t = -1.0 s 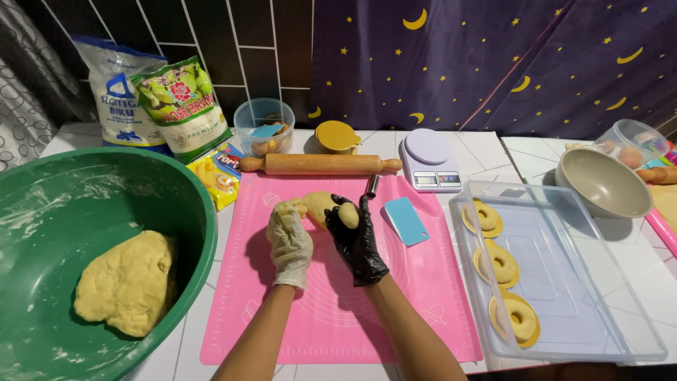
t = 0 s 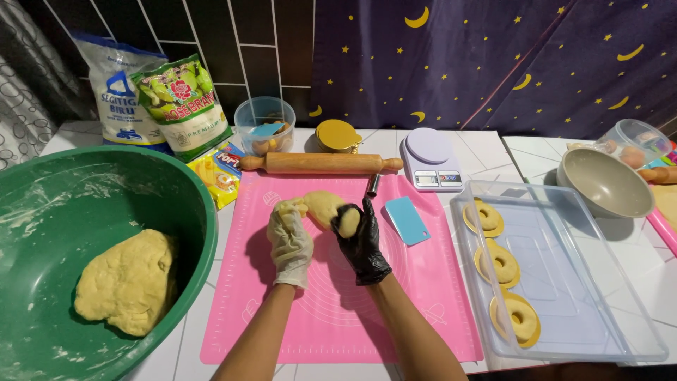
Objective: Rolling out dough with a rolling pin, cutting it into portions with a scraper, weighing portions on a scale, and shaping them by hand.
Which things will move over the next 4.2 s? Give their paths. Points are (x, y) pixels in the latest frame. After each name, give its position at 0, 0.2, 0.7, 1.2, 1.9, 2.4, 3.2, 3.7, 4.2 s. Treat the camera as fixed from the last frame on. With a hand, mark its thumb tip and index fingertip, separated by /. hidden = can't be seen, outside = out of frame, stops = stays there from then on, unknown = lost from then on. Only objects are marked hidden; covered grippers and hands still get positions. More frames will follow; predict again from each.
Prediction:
left hand: (293, 231)/(296, 229) (296, 227)/(297, 220) (296, 232)/(295, 221) (297, 229)/(294, 216) (296, 226)/(296, 219) (296, 220)/(301, 218) (294, 229)/(297, 223) stops
right hand: (358, 199)/(349, 208) (354, 196)/(338, 195) (352, 196)/(341, 199) (350, 198)/(342, 202) (361, 200)/(351, 210) (360, 200)/(351, 209) (363, 199)/(345, 202) (354, 196)/(338, 197) (361, 199)/(347, 205)

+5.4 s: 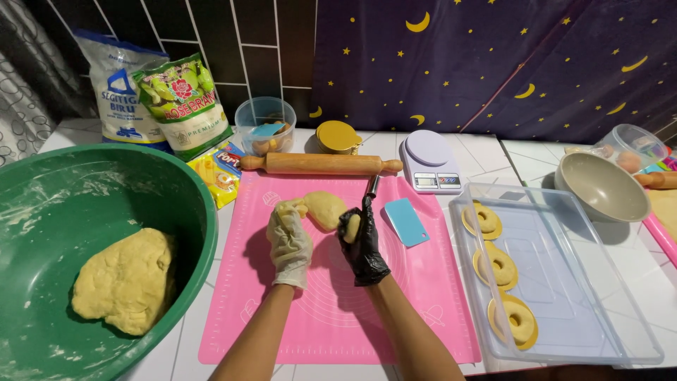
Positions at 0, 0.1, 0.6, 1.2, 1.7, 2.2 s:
small smooth dough ball: (352, 228) (344, 213) (355, 231) (356, 231) (356, 232) (347, 237)
left hand: (296, 233)/(295, 219) (300, 236)/(295, 219) (297, 232)/(295, 216) (282, 228)/(285, 219) (294, 236)/(293, 220) (297, 236)/(295, 221)
right hand: (362, 206)/(354, 216) (354, 193)/(339, 191) (364, 201)/(353, 217) (356, 209)/(357, 216) (364, 202)/(356, 213) (370, 203)/(345, 212)

